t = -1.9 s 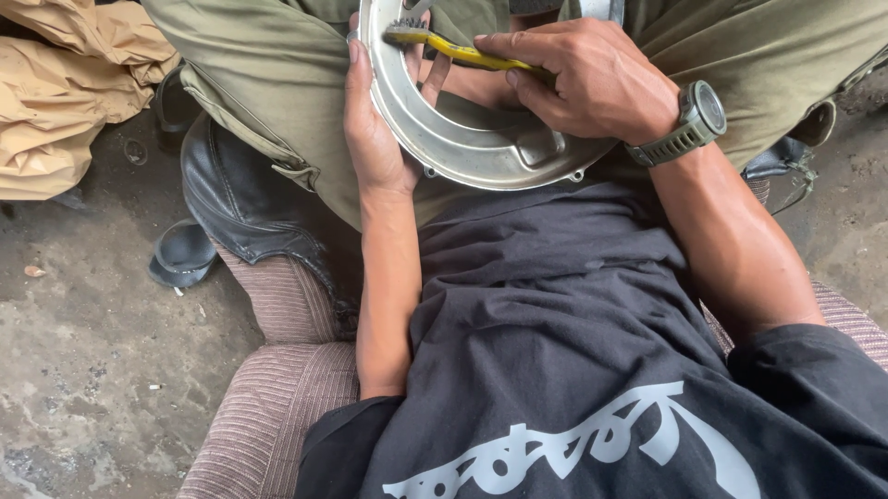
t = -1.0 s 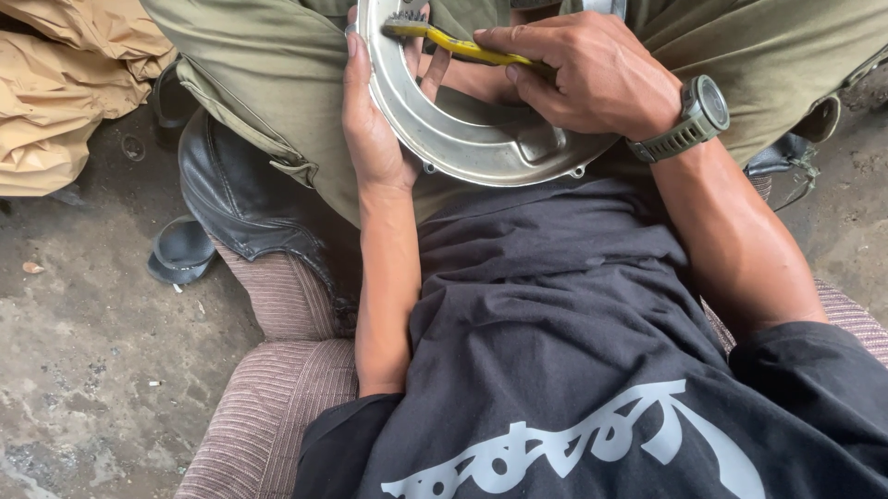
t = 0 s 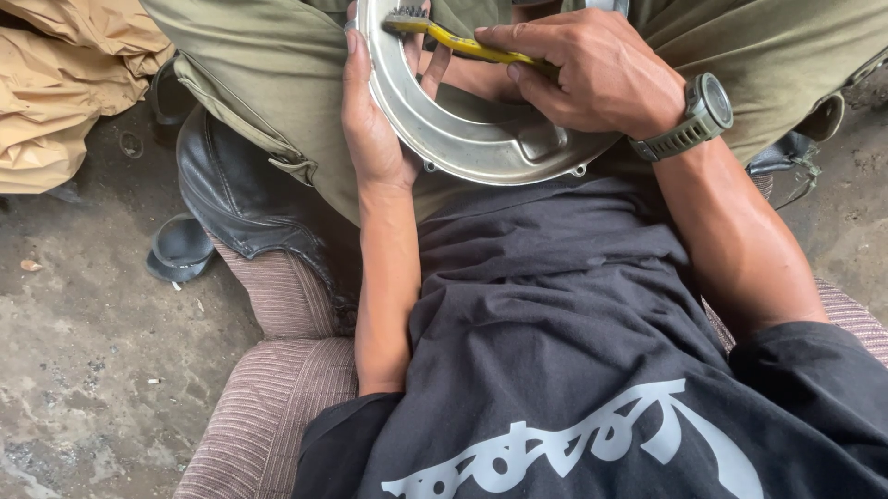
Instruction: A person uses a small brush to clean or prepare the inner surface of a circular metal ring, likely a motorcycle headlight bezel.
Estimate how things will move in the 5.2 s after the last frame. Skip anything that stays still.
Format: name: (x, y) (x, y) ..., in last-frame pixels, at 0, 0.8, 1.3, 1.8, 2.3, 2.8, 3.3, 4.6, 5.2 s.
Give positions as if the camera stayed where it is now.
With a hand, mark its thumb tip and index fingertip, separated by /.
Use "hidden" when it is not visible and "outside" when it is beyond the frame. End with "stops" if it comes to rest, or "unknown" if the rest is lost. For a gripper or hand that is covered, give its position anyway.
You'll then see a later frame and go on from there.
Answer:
circular metal headlight bezel: (493, 76) (493, 76) (493, 76) (495, 70) (493, 68) (493, 68) (494, 66) (494, 30) (492, 30)
right hand: (524, 72)/(481, 32) (521, 74)/(478, 34) (519, 76)/(476, 37) (522, 75)/(477, 42) (521, 79)/(476, 49) (522, 83)/(477, 51) (519, 81)/(476, 50) (516, 69)/(485, 44) (514, 67)/(486, 41)

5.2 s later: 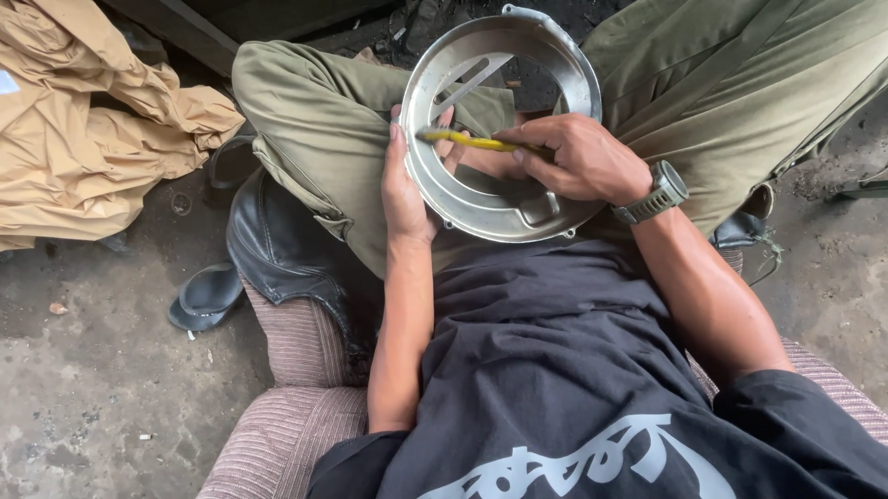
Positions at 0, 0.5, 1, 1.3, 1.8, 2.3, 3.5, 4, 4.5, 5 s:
small yellow brush: (486, 143) (486, 150) (485, 153) (481, 135) (481, 138) (479, 141) (483, 112) (480, 109) (479, 106) (488, 93)
right hand: (518, 154)/(496, 135) (521, 152)/(505, 154) (522, 157)/(501, 156) (517, 146)/(505, 140) (516, 147)/(504, 148) (518, 151)/(500, 141) (521, 134)/(502, 106) (531, 139)/(499, 100) (526, 134)/(498, 99) (525, 129)/(506, 97)

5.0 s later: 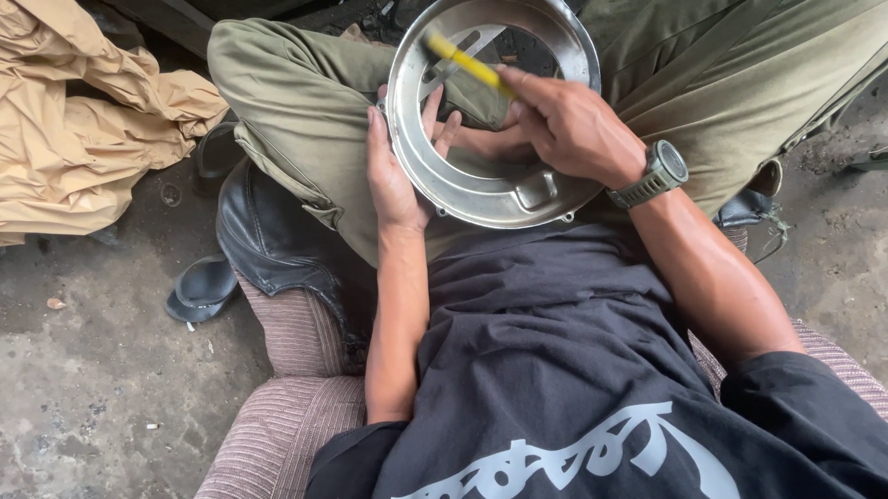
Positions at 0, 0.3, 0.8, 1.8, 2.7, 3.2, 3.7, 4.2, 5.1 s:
small yellow brush: (479, 69) (468, 92) (470, 93) (483, 59) (479, 71) (468, 124) (480, 146) (508, 177) (491, 185)
right hand: (519, 107)/(499, 73) (512, 118)/(487, 88) (511, 118)/(488, 89) (532, 95)/(508, 55) (531, 110)/(499, 80) (511, 140)/(485, 110) (512, 148)/(494, 135) (551, 184)/(520, 161) (521, 177)/(513, 169)

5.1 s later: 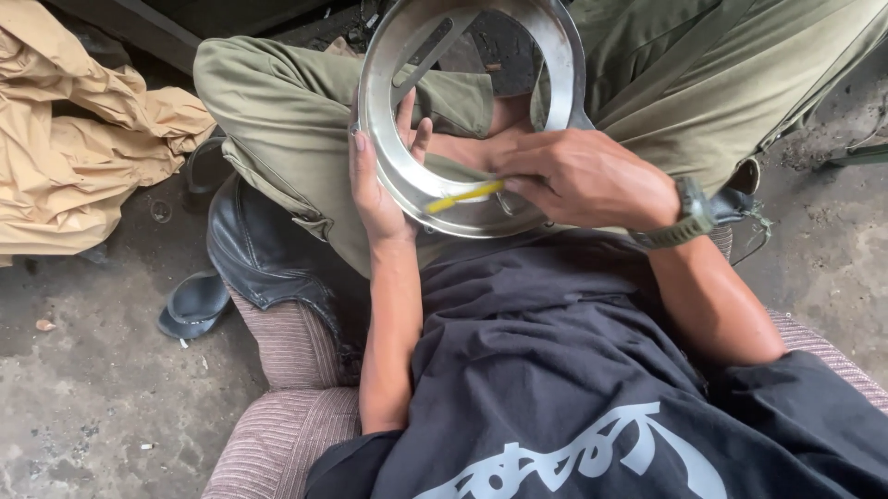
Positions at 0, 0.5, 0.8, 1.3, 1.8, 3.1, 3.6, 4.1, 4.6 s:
small yellow brush: (479, 193) (493, 205) (463, 185) (484, 195) (494, 198) (478, 187) (486, 189) (505, 184) (491, 192)
right hand: (507, 184)/(500, 176) (524, 196)/(515, 185) (496, 180)/(492, 174) (507, 194)/(496, 176) (513, 194)/(508, 185) (502, 180)/(493, 175) (505, 185)/(501, 179) (516, 172)/(546, 179) (497, 189)/(529, 180)

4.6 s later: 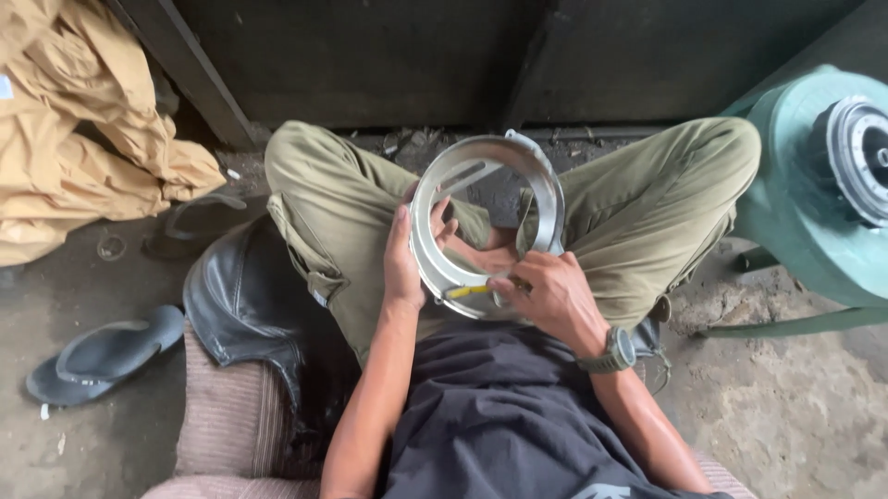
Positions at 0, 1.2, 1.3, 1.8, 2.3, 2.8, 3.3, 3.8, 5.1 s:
small yellow brush: (484, 288) (481, 290) (477, 291) (478, 287) (500, 284) (512, 283) (531, 283) stops
right hand: (492, 286)/(513, 286) (485, 292)/(506, 291) (480, 294)/(502, 292) (475, 288)/(500, 285) (473, 288)/(485, 284) (486, 292)/(499, 286) (499, 291)/(506, 291) (495, 294)/(502, 295) (492, 295)/(500, 293)

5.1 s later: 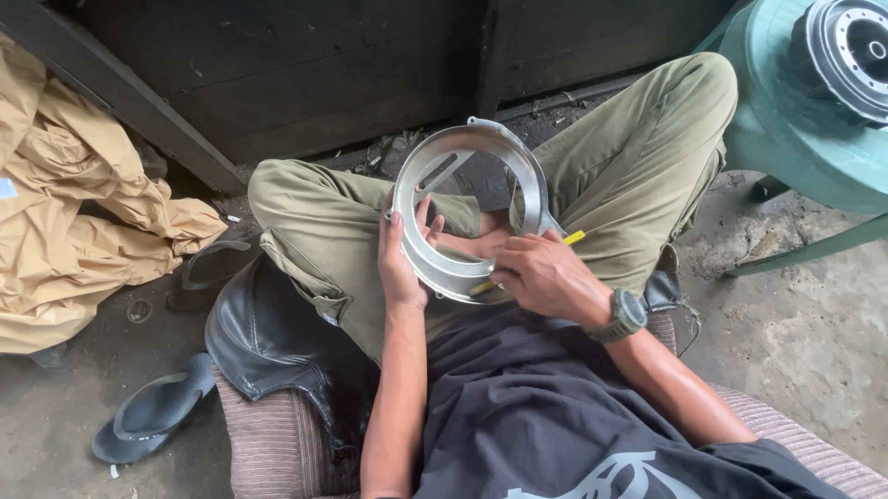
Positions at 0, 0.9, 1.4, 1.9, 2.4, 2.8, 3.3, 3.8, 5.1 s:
small yellow brush: (527, 263) (520, 267) (517, 268) (521, 267) (534, 265) (529, 267) (540, 263) (550, 263) (523, 259)
right hand: (493, 281)/(501, 277) (488, 281)/(492, 275) (486, 277)/(483, 270) (485, 278)/(491, 274) (499, 280)/(508, 275) (493, 279)/(503, 277) (503, 279)/(515, 275) (515, 277)/(525, 275) (487, 276)/(496, 269)

